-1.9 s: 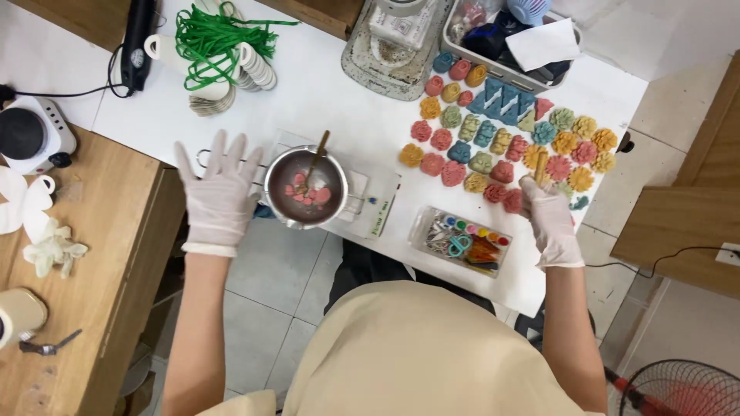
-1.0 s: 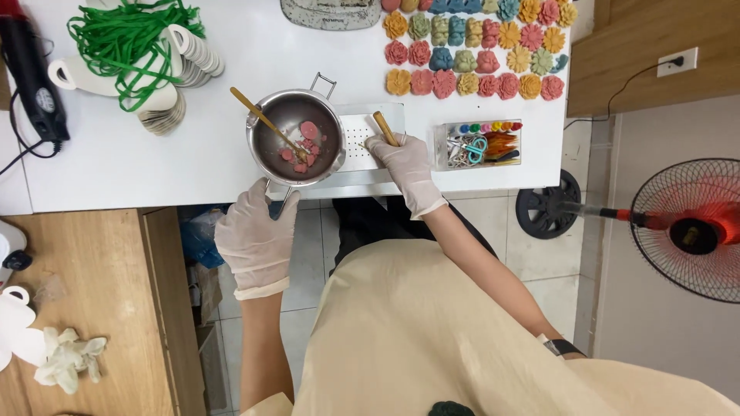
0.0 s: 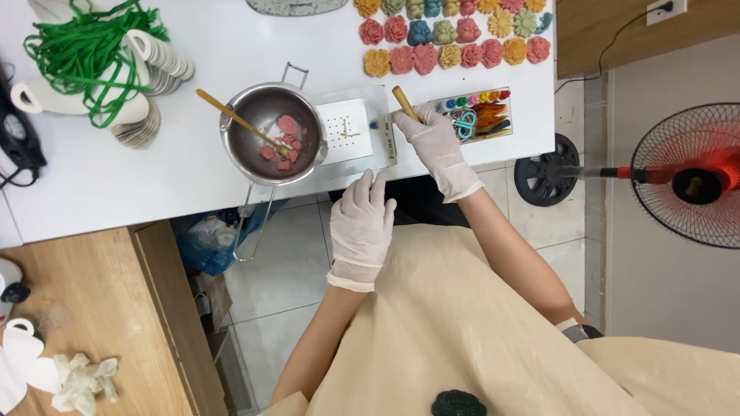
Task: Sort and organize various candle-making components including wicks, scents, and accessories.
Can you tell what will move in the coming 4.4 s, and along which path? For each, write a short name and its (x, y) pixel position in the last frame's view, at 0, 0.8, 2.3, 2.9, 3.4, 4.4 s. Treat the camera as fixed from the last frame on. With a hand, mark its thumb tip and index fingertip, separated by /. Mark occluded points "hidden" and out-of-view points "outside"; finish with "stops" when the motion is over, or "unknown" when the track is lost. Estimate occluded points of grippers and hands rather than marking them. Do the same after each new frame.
wooden-handled awl: (408, 107) (537, 101) hidden (534, 115) stops
stack of colored dye packets: (491, 118) (491, 118) (491, 118) (483, 115) (482, 122) (566, 95)
left hand: (393, 202)/(380, 174) (481, 163)/(474, 151) (475, 128)/(468, 113) (475, 134)/(472, 125) (461, 137)/(455, 138) (531, 135)/(521, 74)
right hand: (397, 117)/(394, 119) (535, 107)/(541, 101) (502, 120)/(502, 110) (498, 121)/(500, 112) (500, 117)/(498, 114) (581, 97)/(585, 78)

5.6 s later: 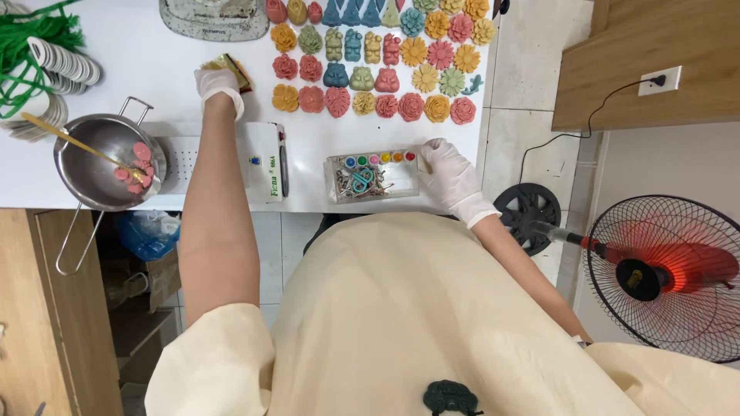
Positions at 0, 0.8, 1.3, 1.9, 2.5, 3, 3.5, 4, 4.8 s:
small red-capped bottle: (409, 156) hidden hidden (478, 152) (482, 154) (484, 156) (483, 161) (480, 151) (493, 153)
small orange-capped bottle: (398, 157) (431, 155) (457, 153) (478, 148) (477, 150) (479, 148) (474, 140) stops
small yellow-capped bottle: (386, 157) (421, 152) (447, 149) (470, 145) (465, 131) stops
small pink-capped bottle: (373, 158) (373, 158) hidden hidden hidden (383, 138) (382, 141) (383, 135) (378, 134)
small green-capped bottle: (362, 161) (362, 161) hidden hidden hidden hidden hidden (376, 140) (366, 133)
left hand: (221, 66)/(208, 64) (363, 141)/(361, 122) (382, 171)/(387, 161) (383, 176)/(386, 165) (385, 173)/(386, 165) (381, 141)/(380, 136) (379, 145)/(379, 139) (374, 148)/(381, 132) (364, 140)/(370, 106)
right hand: (413, 169)/(414, 149) (391, 172)/(396, 162) (429, 156)/(440, 153) (458, 150)/(469, 141) (462, 156)/(475, 135) (464, 153)/(478, 141) (463, 162)/(476, 144) (460, 153)/(477, 133) (468, 174)/(479, 160)

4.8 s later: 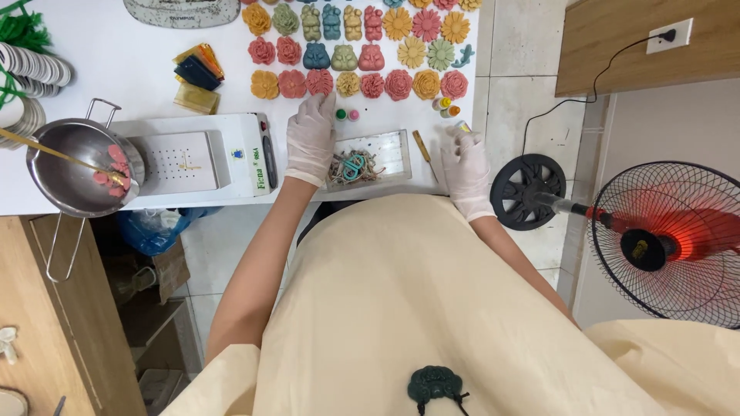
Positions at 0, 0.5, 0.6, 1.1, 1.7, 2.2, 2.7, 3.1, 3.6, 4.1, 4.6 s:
small teal scissors: (351, 168) (351, 168) (351, 168) (348, 170) (305, 163) (311, 166) (315, 166) (360, 181) (406, 182) (437, 166) (441, 159)
left hand: (329, 130)/(330, 94) (316, 174)/(314, 156) (327, 186)/(325, 172) (349, 183)/(339, 177) (289, 173)/(296, 170) (294, 174)/(302, 173) (313, 193)/(311, 186) (355, 206)/(353, 198) (367, 205)/(360, 189) (325, 196)/(321, 189) (311, 194)/(304, 183)
right hand: (442, 154)/(451, 137) (452, 144)/(460, 134) (455, 140)/(461, 129) (441, 139)/(470, 111) (383, 162)/(382, 148) (342, 180)/(345, 169) (368, 163)/(364, 159) (371, 187)/(368, 177) (406, 191)/(407, 180) (431, 168)/(438, 156) (340, 121)/(333, 95)

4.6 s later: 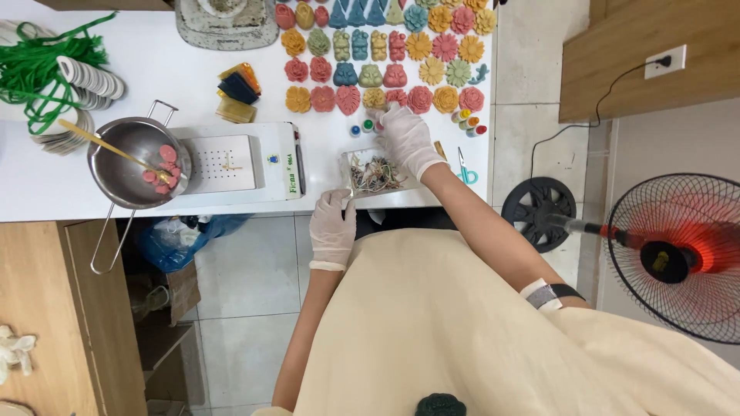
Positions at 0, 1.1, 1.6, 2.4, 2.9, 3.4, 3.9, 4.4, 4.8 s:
small pink-capped bottle: (379, 124) hidden (463, 150) (463, 140) stops
small green-capped bottle: (368, 125) (448, 142) (458, 140) (454, 134) stops
small blue-capped bottle: (355, 131) (416, 136) (442, 139) (445, 127) stops
short white wick: hidden hidden hidden hidden hidden hidden hidden (339, 175) (237, 176)
left hand: (352, 199)/(346, 189) (412, 145)/(420, 130) (434, 146)/(447, 135) (405, 135)/(399, 111) (335, 188)/(322, 175) (357, 193)/(347, 185) (358, 193)/(347, 185) (327, 206)/(322, 196) (291, 219)/(289, 210)
right hand: (379, 134)/(374, 110) (440, 145)/(446, 132) (454, 153)/(468, 134) (455, 181)/(472, 169) (392, 172)/(399, 162) (393, 176)/(395, 166) (386, 165)/(388, 163) (343, 178)/(340, 179) (247, 178)/(258, 174)

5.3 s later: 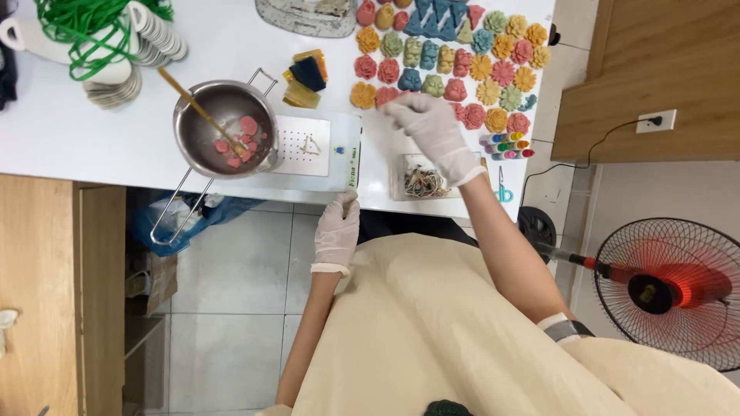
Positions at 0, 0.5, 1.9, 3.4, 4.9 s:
left hand: (355, 202)/(354, 195) (403, 207)/(400, 203) (460, 210)/(461, 201) (387, 201)/(392, 197) (452, 202)/(454, 187)
right hand: (389, 119)/(389, 120) (442, 179)/(441, 171) (477, 177)/(464, 164) (446, 195)/(443, 183) (485, 217)/(479, 207)

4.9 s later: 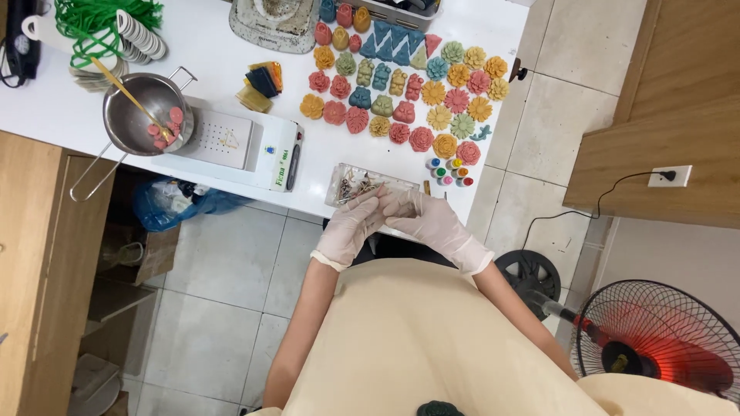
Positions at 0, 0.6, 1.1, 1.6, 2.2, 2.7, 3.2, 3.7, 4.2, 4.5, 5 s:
pinkish wick strand: hidden (368, 180) (370, 176) (367, 184) (344, 181) (325, 188) (320, 191) (318, 189) (370, 185) (376, 181) (375, 179)
pale wick strand: hidden hidden hidden hidden hidden hidden hidden (364, 182) (386, 186) stops
left hand: (371, 201)/(381, 190) (364, 184)/(374, 187) (361, 195)/(376, 199) (357, 210)/(371, 206) (343, 176)/(354, 178) (323, 180)/(331, 180) (318, 182)/(326, 181) (319, 180)/(327, 180) (368, 180)/(379, 179) (378, 173)/(386, 172) (369, 171)/(377, 172)
right hand: (393, 219)/(393, 210) (376, 177)/(371, 172) (378, 164)/(376, 162) (381, 164)/(378, 162) (356, 168)/(352, 164) (377, 185)/(377, 173) (381, 177)/(381, 160) (396, 177)/(398, 175) (397, 182)/(393, 182) (395, 192)/(388, 188) (409, 189)/(406, 183)

